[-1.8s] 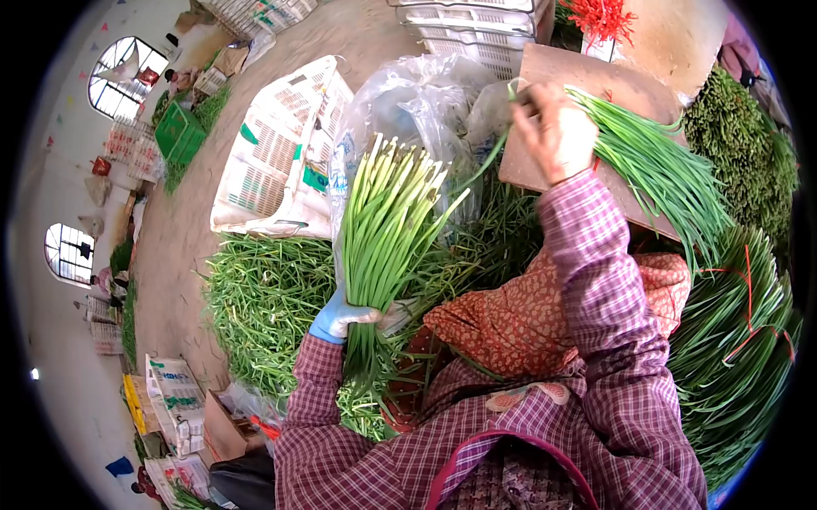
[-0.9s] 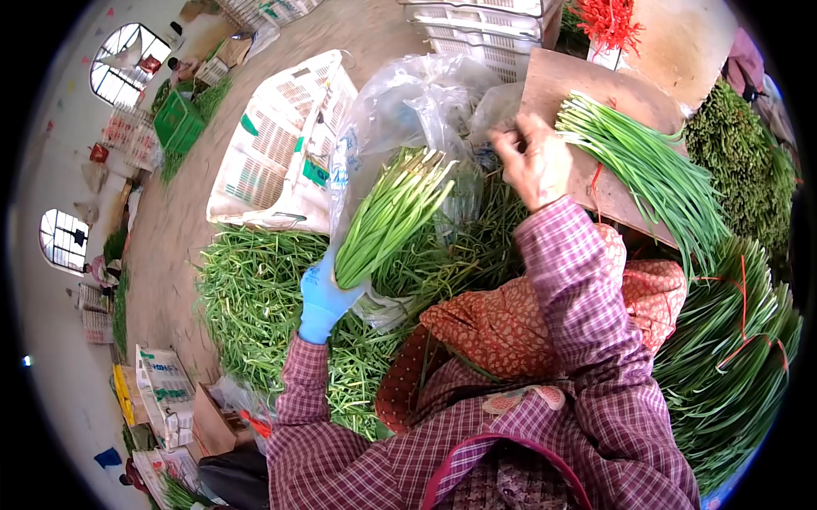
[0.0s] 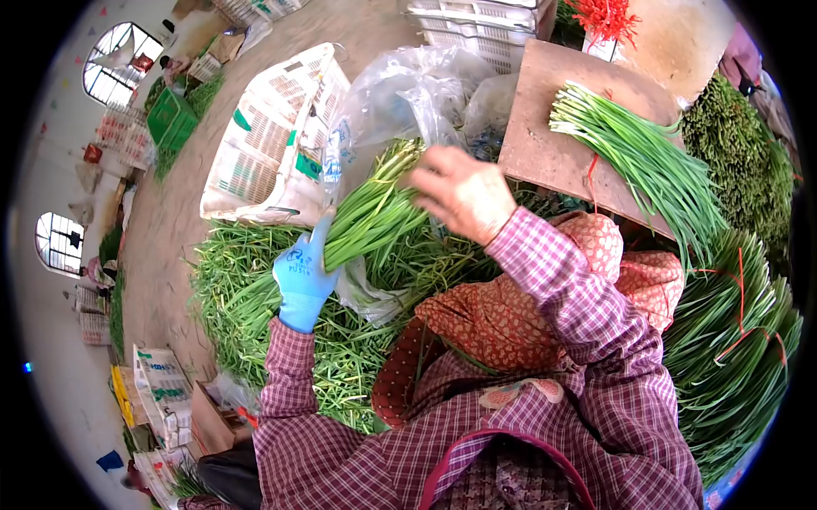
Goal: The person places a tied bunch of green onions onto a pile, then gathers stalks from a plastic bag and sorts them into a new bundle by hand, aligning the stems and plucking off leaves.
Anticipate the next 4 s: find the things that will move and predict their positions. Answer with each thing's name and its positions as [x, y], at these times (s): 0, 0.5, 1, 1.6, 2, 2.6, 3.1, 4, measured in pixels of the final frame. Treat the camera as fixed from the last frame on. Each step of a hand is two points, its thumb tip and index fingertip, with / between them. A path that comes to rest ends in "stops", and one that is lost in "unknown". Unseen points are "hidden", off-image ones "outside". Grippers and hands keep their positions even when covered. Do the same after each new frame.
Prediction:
bunch of green onions: [351, 232] [341, 232] [349, 236] [365, 239] [361, 240] [370, 241] [373, 244] [359, 246]
left hand: [334, 260]/[327, 212] [311, 267]/[311, 214] [315, 263]/[324, 216] [315, 267]/[329, 223] [312, 272]/[329, 223] [324, 266]/[342, 224] [330, 267]/[346, 228] [303, 278]/[319, 234]
right hand: [420, 193]/[416, 179] [508, 148]/[507, 138] [475, 157]/[484, 155] [449, 171]/[454, 171] [406, 194]/[436, 165] [416, 189]/[446, 164] [438, 175]/[443, 179] [473, 152]/[485, 149]

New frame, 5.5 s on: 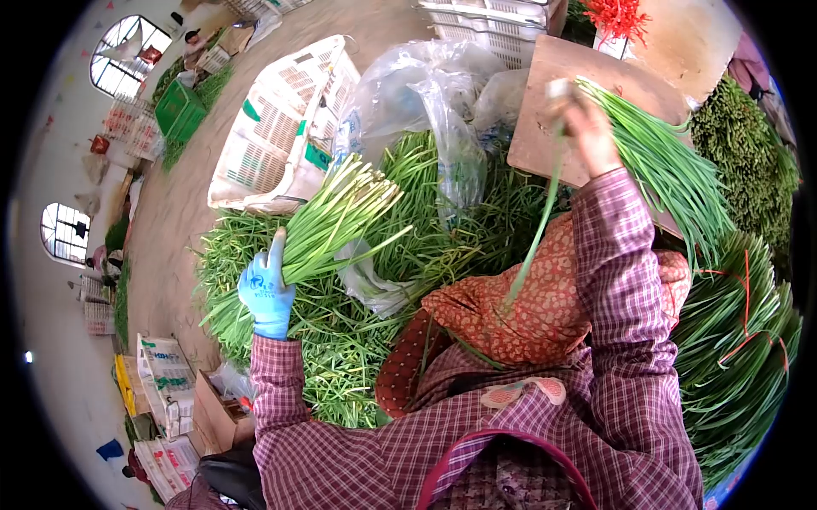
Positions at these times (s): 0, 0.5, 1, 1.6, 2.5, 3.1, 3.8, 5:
bunch of green onions: [319, 233] [354, 233] [350, 244] [380, 250] [378, 259] [376, 253] [376, 266] [362, 260]
left hand: [280, 271]/[278, 230] [322, 259]/[321, 217] [330, 282]/[317, 241] [367, 298]/[358, 256] [375, 309]/[377, 287] [378, 308]/[374, 279] [373, 321]/[375, 297] [364, 319]/[368, 291]
right hand: [559, 101]/[553, 94] [411, 197]/[416, 184] [480, 148]/[495, 149] [473, 149]/[482, 149] [463, 196]/[463, 185] [417, 190]/[419, 177] [478, 136]/[480, 129] [478, 138]/[485, 134]

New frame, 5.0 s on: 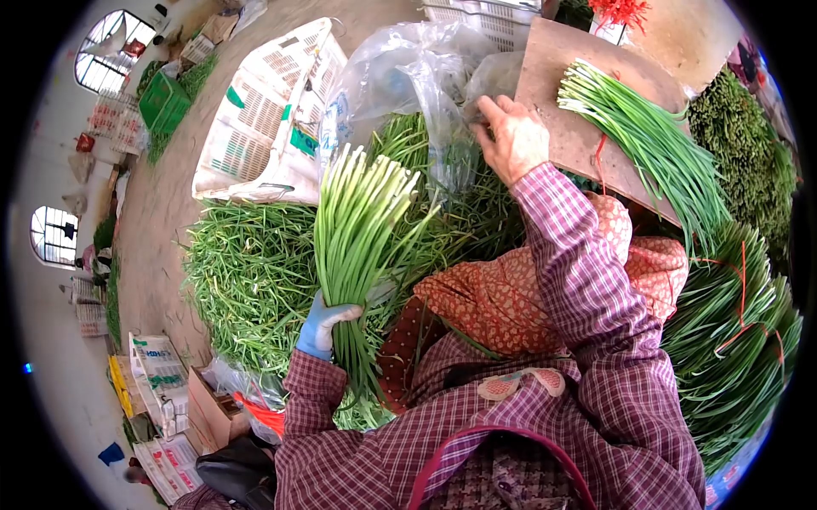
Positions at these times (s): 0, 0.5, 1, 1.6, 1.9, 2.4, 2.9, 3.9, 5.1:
bunch of green onions: [352, 249] [343, 245] [349, 246] [348, 246] [353, 248] [354, 254] [376, 256] [394, 261] [406, 256]
left hand: [356, 310]/[360, 280] [351, 309]/[360, 283] [354, 307]/[367, 288] [355, 309]/[365, 291] [352, 312]/[364, 289] [350, 317]/[359, 294] [365, 321]/[369, 286] [386, 327]/[387, 288] [390, 317]/[389, 288]
right hand: [475, 119]/[482, 115] [397, 204]/[410, 182] [395, 195]/[399, 175] [385, 199]/[408, 167] [400, 205]/[415, 168] [458, 135]/[471, 130] [387, 206]/[390, 160] [390, 190]/[394, 172] [415, 163]/[417, 161]

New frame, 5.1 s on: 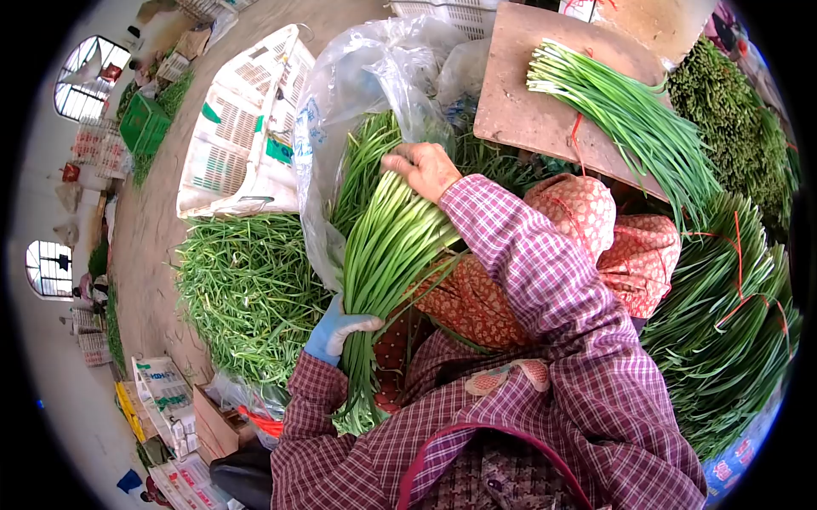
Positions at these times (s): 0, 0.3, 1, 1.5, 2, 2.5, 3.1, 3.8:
bunch of green onions: [386, 258] [371, 263] [348, 262] [328, 256] [336, 255] [322, 249] [307, 250] [320, 244]
left hand: [374, 320]/[372, 291] [366, 329]/[369, 300] [352, 323]/[355, 298] [338, 315]/[343, 293] [345, 319]/[351, 294] [335, 307]/[339, 288] [321, 306]/[322, 283] [329, 302]/[337, 281]
right hand: [384, 163]/[387, 160] [440, 87]/[444, 116] [442, 106]/[455, 104] [409, 172]/[420, 166] [364, 173]/[379, 148] [360, 149]/[341, 110] [425, 217]/[416, 205] [357, 211]/[361, 199]

